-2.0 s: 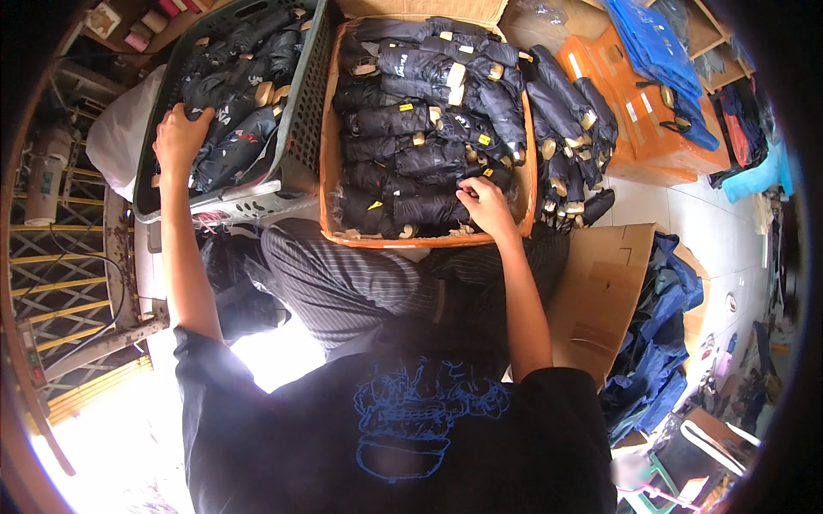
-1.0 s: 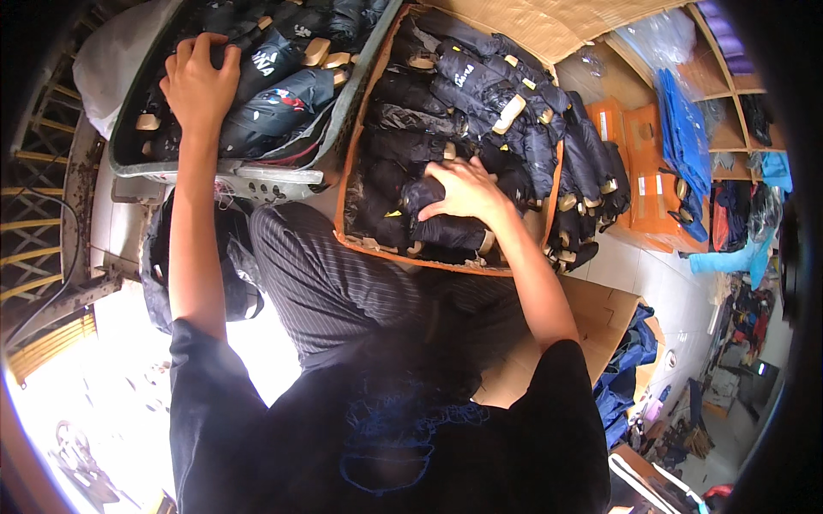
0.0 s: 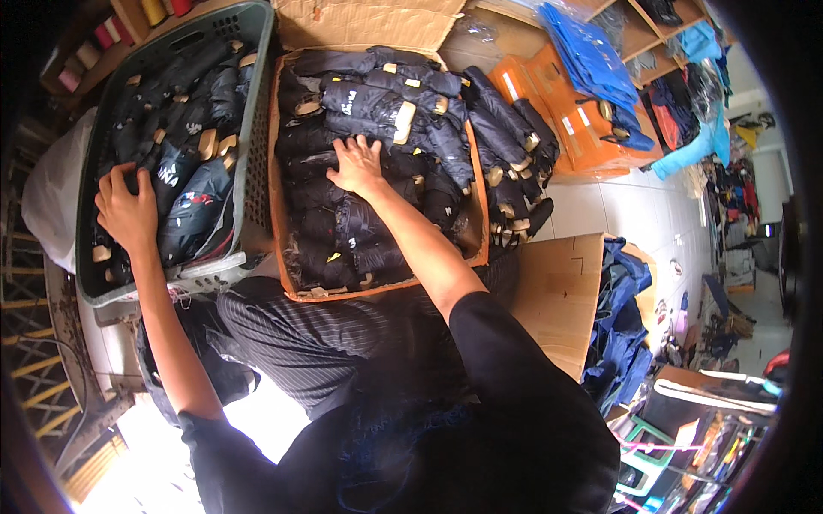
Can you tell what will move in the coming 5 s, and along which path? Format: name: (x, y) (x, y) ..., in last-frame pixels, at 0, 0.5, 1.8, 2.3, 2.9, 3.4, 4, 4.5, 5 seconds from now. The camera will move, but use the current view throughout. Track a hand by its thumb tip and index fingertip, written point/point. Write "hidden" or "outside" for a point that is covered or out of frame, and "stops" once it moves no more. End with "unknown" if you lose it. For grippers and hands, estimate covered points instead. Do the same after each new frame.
black folded umbrella in clear plastic wrap: (319, 162) (346, 178) (535, 289) (632, 300) (643, 294) (656, 256) (672, 248) (663, 219) (663, 230)
left hand: (138, 171)/(127, 167) (136, 173)/(125, 169) (461, 286)/(464, 233) (515, 276)/(521, 255) (558, 274)/(562, 262) (467, 228)/(469, 222) (430, 240)/(433, 240) (428, 238)/(432, 239) (421, 235)/(426, 236)
right hand: (329, 175)/(338, 146) (363, 198)/(379, 171) (522, 275)/(480, 257) (563, 289)/(559, 259) (606, 274)/(601, 252) (597, 221)/(606, 204) (635, 225)/(639, 217) (642, 220)/(634, 193) (639, 227)/(630, 189)

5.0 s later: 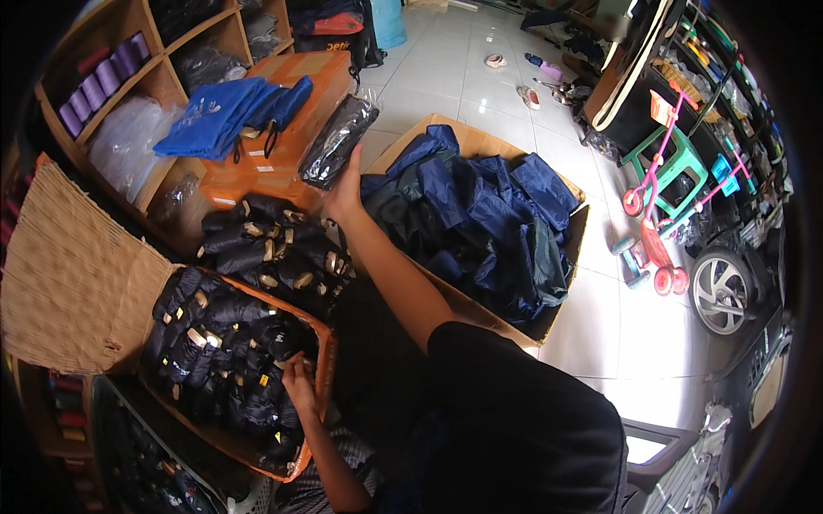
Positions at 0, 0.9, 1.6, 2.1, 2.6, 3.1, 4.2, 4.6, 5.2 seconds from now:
black folded umbrella in clear plastic wrap: (338, 141) (335, 142) (356, 171) (343, 173) (343, 172) (343, 172) (341, 175) (326, 212) (297, 315)
left hand: (299, 359)/(303, 353) (299, 358)/(302, 353) (280, 318)/(290, 318) (316, 323)/(323, 325) (318, 326)/(325, 327) (317, 327)/(323, 329) (316, 327)/(323, 329) (311, 322)/(314, 316) (275, 342)/(263, 339)
right hand: (363, 143)/(322, 139) (354, 143)/(329, 140) (376, 173)/(343, 169) (369, 174)/(339, 166) unknown

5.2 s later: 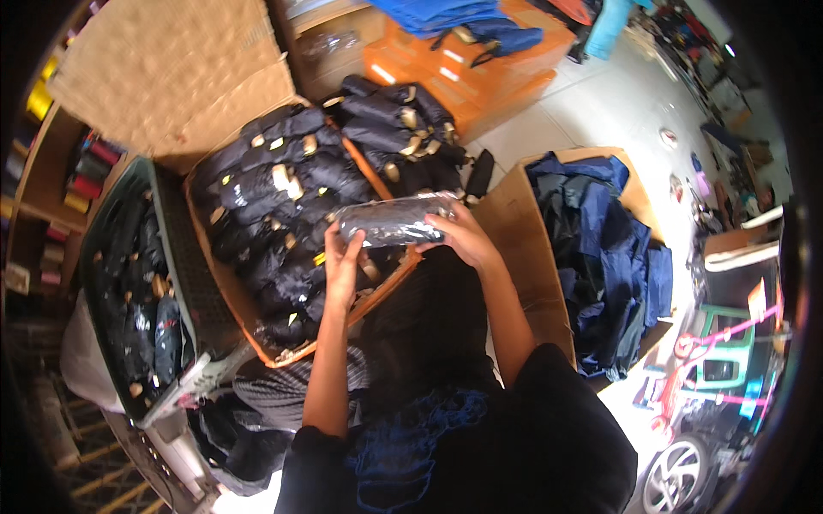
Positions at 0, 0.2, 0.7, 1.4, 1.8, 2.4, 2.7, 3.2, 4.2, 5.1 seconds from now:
black folded umbrella in clear plastic wrap: (396, 221) (409, 226) (465, 172) (474, 149) (467, 135) (436, 133) (435, 144) (441, 154) stops
black folded umbrella in fabric cover: hidden hidden hidden hidden hidden hidden hidden (378, 86) (374, 343) (392, 357)
clear plastic sleeve: hidden hidden hidden hidden hidden hidden hidden (263, 416) (275, 413) (298, 313)
left hand: (364, 232)/(352, 220) (357, 243)/(348, 226) (281, 311)/(273, 300) (279, 307)/(274, 301) (285, 312)/(280, 307) (266, 347)/(265, 342) (258, 416)/(259, 414) (279, 420)/(260, 427) (305, 403)/(288, 403) (335, 347)/(327, 337)
right hand: (429, 218)/(425, 199) (445, 220)/(440, 208) (501, 190)/(481, 180) (497, 174)/(478, 159) (475, 149)/(470, 141) (445, 141)/(456, 133) (432, 122)/(455, 110) (381, 96)/(398, 79) (355, 331)/(344, 327) (379, 360)/(350, 334)

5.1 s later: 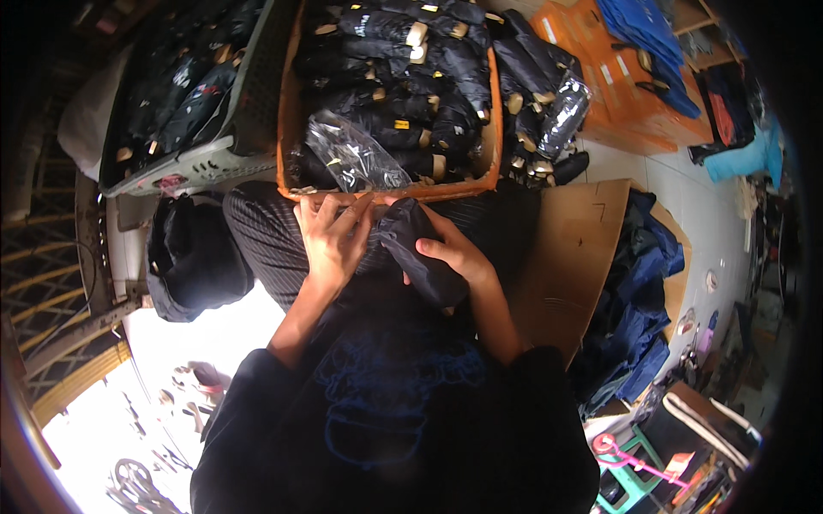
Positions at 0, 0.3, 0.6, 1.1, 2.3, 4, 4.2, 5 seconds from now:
black folded umbrella in fabric cover: (422, 254) (422, 248) (409, 231) (397, 274) (391, 286) (569, 84) stops
clear plastic sleeve: (356, 154) (373, 159) (373, 154) (402, 179) (411, 216) (569, 84) stops
black folded umbrella with yellow tag: (324, 169) (324, 169) (324, 169) (324, 169) (324, 169) (324, 169) (337, 176) (314, 155)
left hand: (367, 211)/(370, 195) (382, 215)/(391, 200) (384, 216)/(390, 202) (387, 244)/(391, 236) (390, 290)/(392, 263) (326, 165)/(332, 148) (317, 190)/(331, 155) (329, 173)/(293, 134)
right hand: (413, 249)/(390, 208) (407, 242)/(424, 196) (396, 242)/(430, 196) (402, 267)/(421, 236) (401, 274)/(411, 270) (566, 110)/(590, 99) (566, 106)/(596, 95) (573, 251)/(600, 250)

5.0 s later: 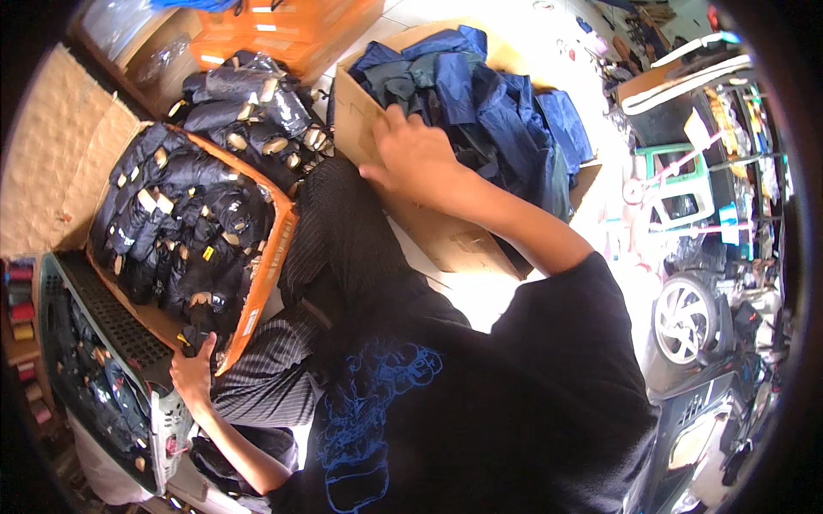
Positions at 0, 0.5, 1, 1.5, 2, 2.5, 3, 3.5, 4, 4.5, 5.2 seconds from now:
black folded umbrella with yellow tag: (197, 339) (211, 329) (225, 328) (227, 330) (227, 329) (225, 326) (229, 323) (210, 271) (204, 273) (230, 263) (274, 266)
navy fabric umbrella cover: (514, 109) (514, 109) (514, 109) (561, 112) (509, 141) (493, 165) (493, 165) (493, 165) hidden hidden hidden
dark grey fabric umbrella cover: hidden hidden hidden hidden hidden hidden (425, 110) (488, 54) (356, 114) (293, 302) (243, 266)
left hand: (214, 336)/(179, 342) (202, 322)/(196, 317) (216, 314)/(213, 311) (215, 315)/(214, 314) (213, 318)/(214, 318) (216, 315)/(218, 315) (220, 314)/(223, 313) (218, 297)/(190, 293) (217, 294)/(210, 294) (280, 294)/(254, 265) (274, 303)/(245, 288)
right hand: (364, 166)/(383, 132) (527, 124)/(517, 129) (541, 163)/(536, 152) (578, 101)/(577, 89) (521, 141)/(516, 130) (533, 187)/(527, 167) (433, 115)/(427, 106) (510, 56)/(515, 60) (395, 69)/(393, 70) (298, 265)/(277, 264) (277, 252)/(271, 243)

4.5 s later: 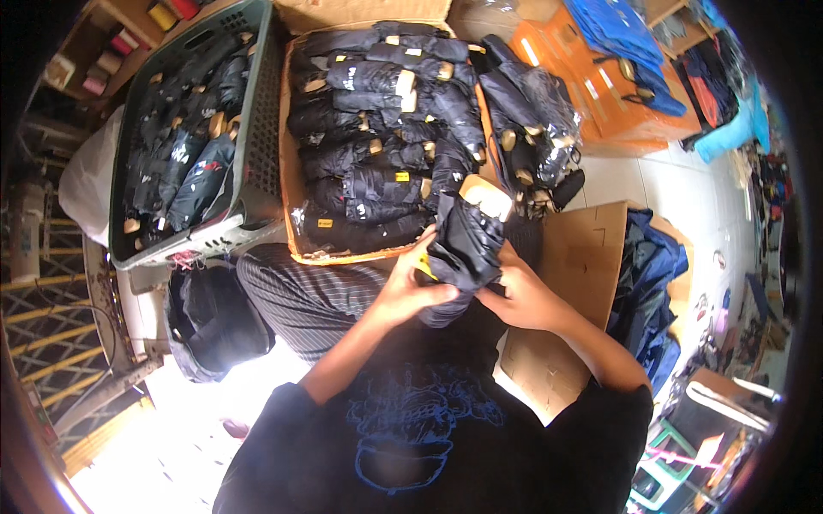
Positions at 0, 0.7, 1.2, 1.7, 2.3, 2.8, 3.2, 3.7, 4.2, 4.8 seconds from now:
black folded umbrella with yellow tag: (468, 242) (489, 283) (478, 305) (451, 327) (465, 300) (460, 298) (454, 303) (450, 317) (446, 309) (438, 314)
dark grey fabric umbrella cover: (446, 303) (455, 243) (358, 230) (364, 230) (357, 218) (405, 242) (396, 244) (410, 243) (395, 246) (403, 252)
left hand: (457, 295)/(454, 247) (440, 291)/(440, 260) (358, 238)/(350, 244) (398, 214)/(391, 187) (368, 209)/(382, 188) (390, 272)/(399, 265) (411, 283)/(411, 266) (415, 269)/(417, 263) (409, 279)/(412, 270) (409, 294)/(416, 286)
right hand: (479, 286)/(470, 268) (491, 269)/(467, 240) (487, 301)/(455, 273) (453, 322)/(425, 293) (478, 280)/(452, 271) (474, 275)/(447, 267) (465, 288)/(440, 283) (448, 314)/(426, 280) (435, 314)/(438, 276) (424, 322)/(439, 287)

